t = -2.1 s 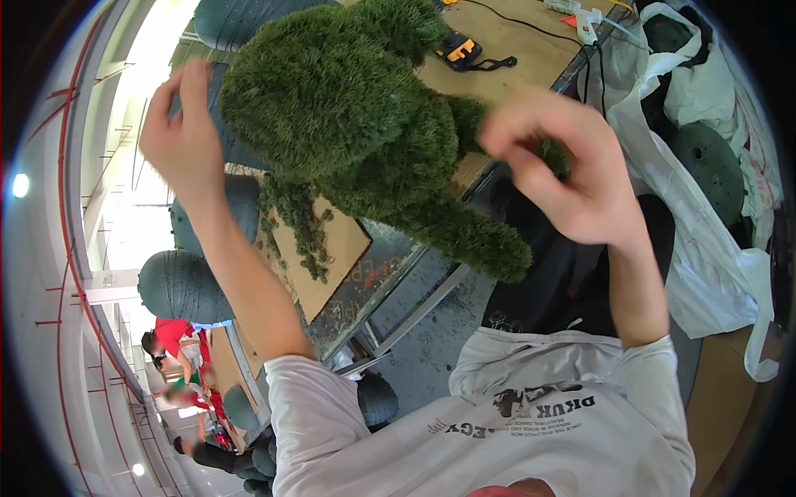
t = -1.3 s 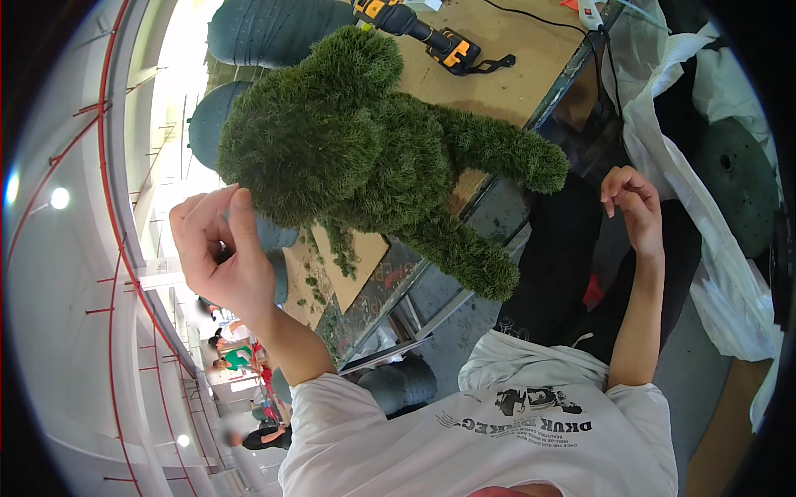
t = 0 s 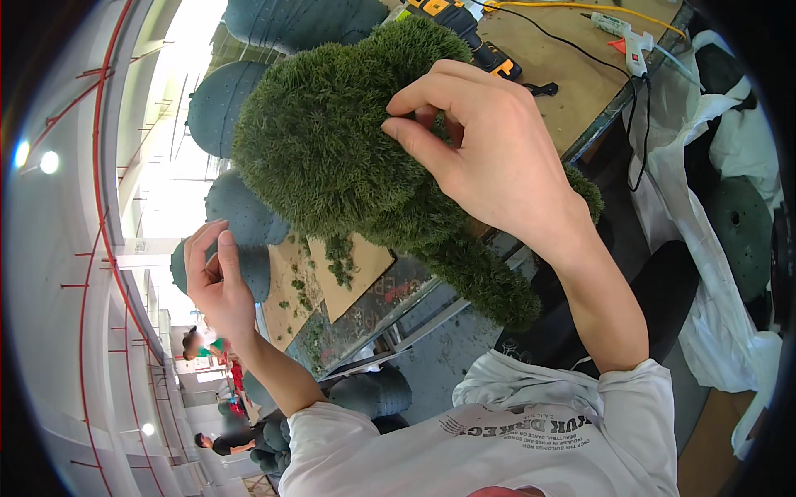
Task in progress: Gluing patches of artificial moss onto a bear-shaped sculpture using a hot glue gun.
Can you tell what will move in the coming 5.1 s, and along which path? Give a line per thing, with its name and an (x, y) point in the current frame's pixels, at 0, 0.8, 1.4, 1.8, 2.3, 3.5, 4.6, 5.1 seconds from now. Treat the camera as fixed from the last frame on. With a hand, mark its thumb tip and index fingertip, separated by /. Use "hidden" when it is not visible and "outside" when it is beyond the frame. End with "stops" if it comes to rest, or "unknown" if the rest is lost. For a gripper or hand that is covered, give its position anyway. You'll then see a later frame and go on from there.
left hand: (219, 235)/(219, 223) (212, 247)/(215, 241) (260, 205)/(247, 172) (340, 192)/(342, 145) (348, 186)/(340, 149) (333, 188)/(331, 152) (290, 345)/(334, 341) (403, 323)/(455, 334)
right hand: (402, 128)/(403, 109) (638, 132)/(628, 159) (635, 192)/(636, 188) (433, 134)/(461, 135) (388, 132)/(403, 121) (376, 155)/(380, 134) (648, 223)/(653, 218) (484, 382)/(467, 378)

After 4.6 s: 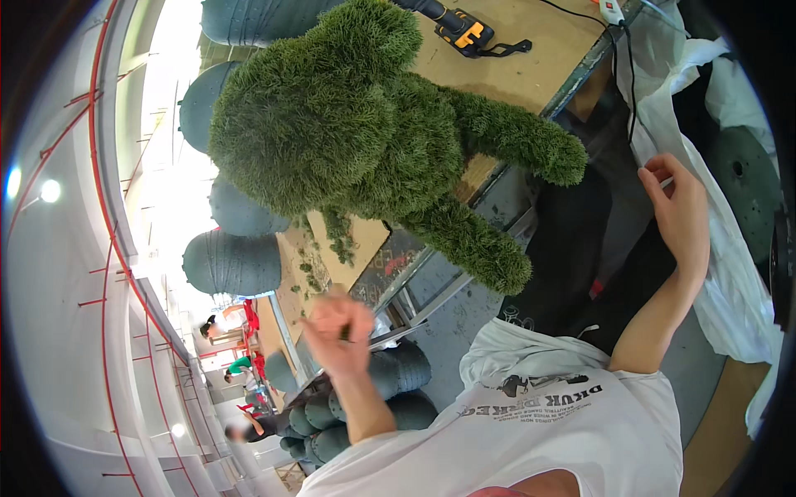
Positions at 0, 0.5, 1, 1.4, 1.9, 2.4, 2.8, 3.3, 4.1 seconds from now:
moss-covered bear sculpture: (367, 137) (367, 137) (367, 137) (367, 137) (367, 137) (409, 176) (378, 176) (329, 211) (323, 208)
small green moss sprig: hidden hidden (484, 338) (468, 358) (472, 346) (617, 244) (585, 200) (510, 308) (508, 308)
left hand: (283, 324)/(325, 317) (390, 294)/(441, 301) (475, 342)/(475, 326) (464, 356)/(460, 346) (465, 352)/(460, 345) (495, 292)/(499, 253) (445, 304)/(475, 269) (361, 329)/(404, 305) (358, 328)/(401, 309)
right hand: (643, 176)/(648, 170) (477, 350)/(457, 346) (483, 334)/(475, 324) (463, 356)/(460, 350) (467, 355)/(467, 344) (618, 247)/(611, 229) (586, 208)/(579, 191) (516, 316)/(508, 303) (513, 315)/(505, 305)

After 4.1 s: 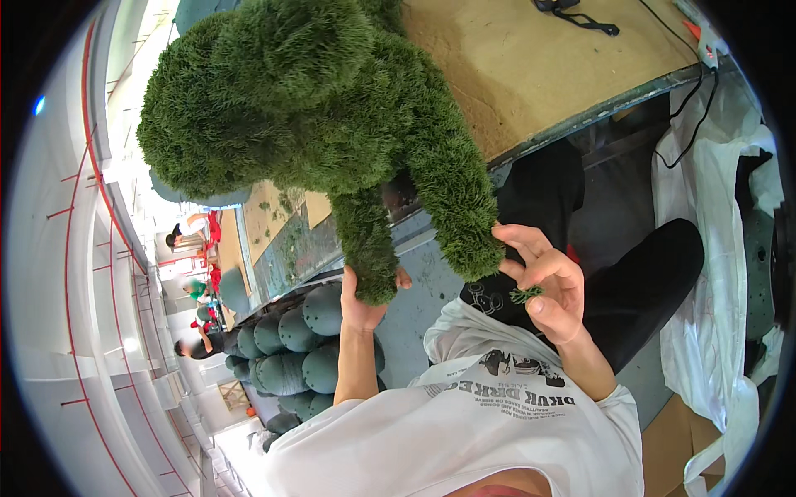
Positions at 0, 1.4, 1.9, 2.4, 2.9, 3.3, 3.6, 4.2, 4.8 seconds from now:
moss-covered bear sculpture: (330, 118) (304, 145) (298, 157) (363, 121) (396, 86) (450, 43) (484, 49) (515, 55) (512, 60)
small green moss sprig: (525, 294) (437, 356) (455, 336) hidden hidden hidden hidden hidden hidden
left hand: (335, 266)/(386, 253) (332, 269)/(378, 257) (357, 275)/(392, 259) (393, 263)/(391, 241) (424, 259)/(406, 228) (463, 263)/(434, 222) (499, 264)/(471, 230) (397, 77)/(380, 60) (312, 112)/(298, 92)
right hand: (529, 305)/(523, 291) (440, 360)/(430, 353) (453, 337)/(447, 322) (505, 194)/(506, 191) (562, 167)/(554, 166) (633, 150)/(626, 160) (659, 158)/(653, 145) (642, 160)/(637, 149) (637, 161)/(628, 147)

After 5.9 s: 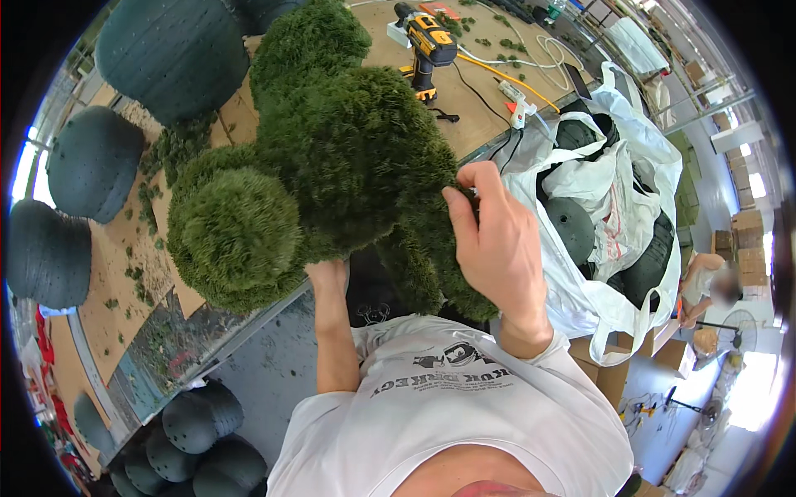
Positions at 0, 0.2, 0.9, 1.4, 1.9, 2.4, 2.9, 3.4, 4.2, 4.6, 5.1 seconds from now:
moss-covered bear sculpture: (342, 162) (330, 168) (281, 213) (289, 208) (308, 188) (299, 195) (301, 189) (304, 193) (305, 214) stops
small green moss sprig: hidden hidden hidden (467, 153) (402, 75) hidden hidden hidden hidden hidden hidden
left hand: (319, 228)/(316, 214) (312, 254)/(311, 240) (351, 289)/(351, 266) (346, 264)/(327, 231) (342, 253)/(314, 216) (341, 243)/(306, 211) (346, 248)/(327, 216) (353, 242)/(332, 211) (345, 235)/(314, 207) (354, 225)/(307, 198) (350, 231)/(328, 207)
right hand: (450, 194)/(465, 185) (432, 199)/(444, 190) (388, 212)/(401, 196) (470, 164)/(474, 151) (393, 80)/(381, 96) (305, 109)/(310, 95) (454, 165)/(470, 182) (454, 140)/(462, 131) (318, 167)/(336, 120) (307, 166)/(323, 127) (304, 172)/(323, 128)

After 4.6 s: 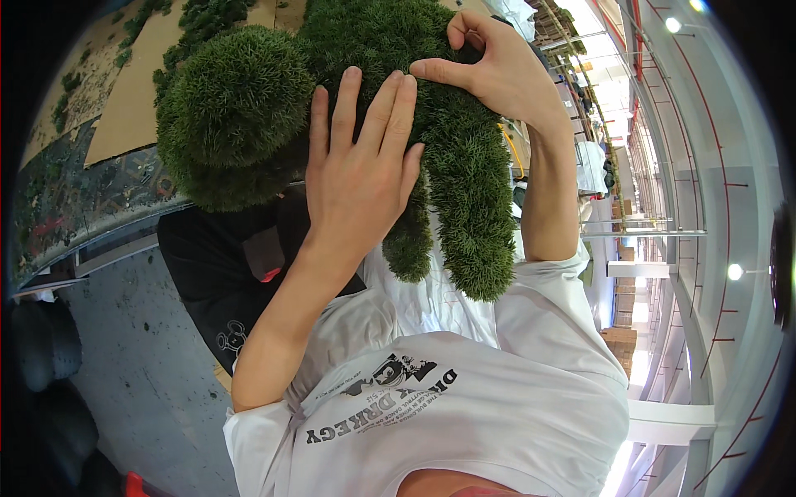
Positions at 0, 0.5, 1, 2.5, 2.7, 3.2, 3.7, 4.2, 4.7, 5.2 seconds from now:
moss-covered bear sculpture: (367, 99) (371, 100) (372, 100) (376, 94) (377, 97) (378, 93) (377, 94) (378, 96) (384, 95) (392, 105)
left hand: (408, 143)/(413, 82) (400, 147)/(411, 106) (395, 144)/(415, 105) (400, 145)/(422, 103) (397, 144)/(412, 94) (402, 141)/(406, 90) (403, 147)/(406, 103) (390, 142)/(405, 108) (391, 140)/(403, 108) (385, 137)/(396, 105)
right hand: (423, 60)/(462, 48) (420, 62)/(473, 48) (419, 59)/(472, 48) (403, 71)/(448, 36) (405, 72)/(452, 41) (422, 84)/(460, 45) (412, 57)/(464, 44) (411, 58)/(463, 45) (447, 64)/(486, 50) (431, 68)/(477, 55)

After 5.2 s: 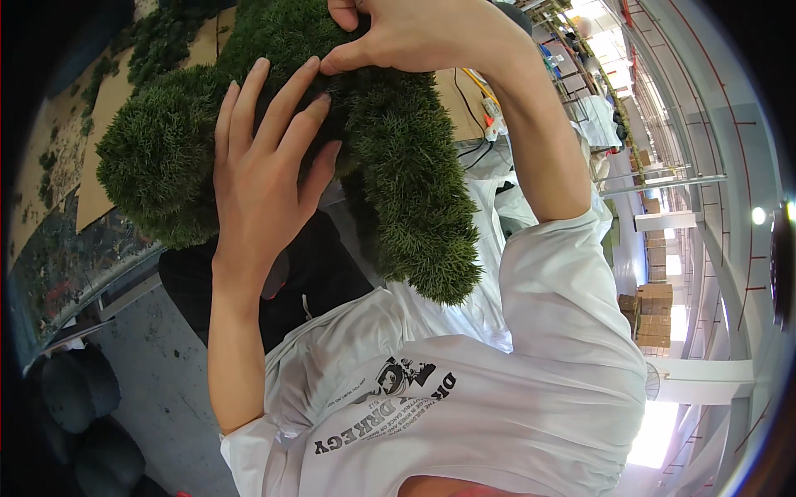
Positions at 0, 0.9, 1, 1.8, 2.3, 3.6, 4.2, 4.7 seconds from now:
moss-covered bear sculpture: (311, 106) (309, 82) (311, 78) (298, 90) (285, 92) (280, 101) stops
white hot glue gun with orange trigger: hidden (485, 118) (490, 118) (620, 63) (469, 27) (425, 25) stops
left hand: (322, 139)/(320, 103) (300, 153)/(307, 104) (305, 154)/(313, 104) (327, 149)/(335, 105) (336, 145)/(338, 104) (337, 145)/(337, 105) unknown
right hand: (335, 53)/(387, 20) (491, 116)/(494, 129) (488, 118)/(494, 132) (615, 94)/(601, 56) (499, 65)/(466, 33) (457, 46)/(440, 24) (455, 43)/outside (459, 44)/(445, 22)

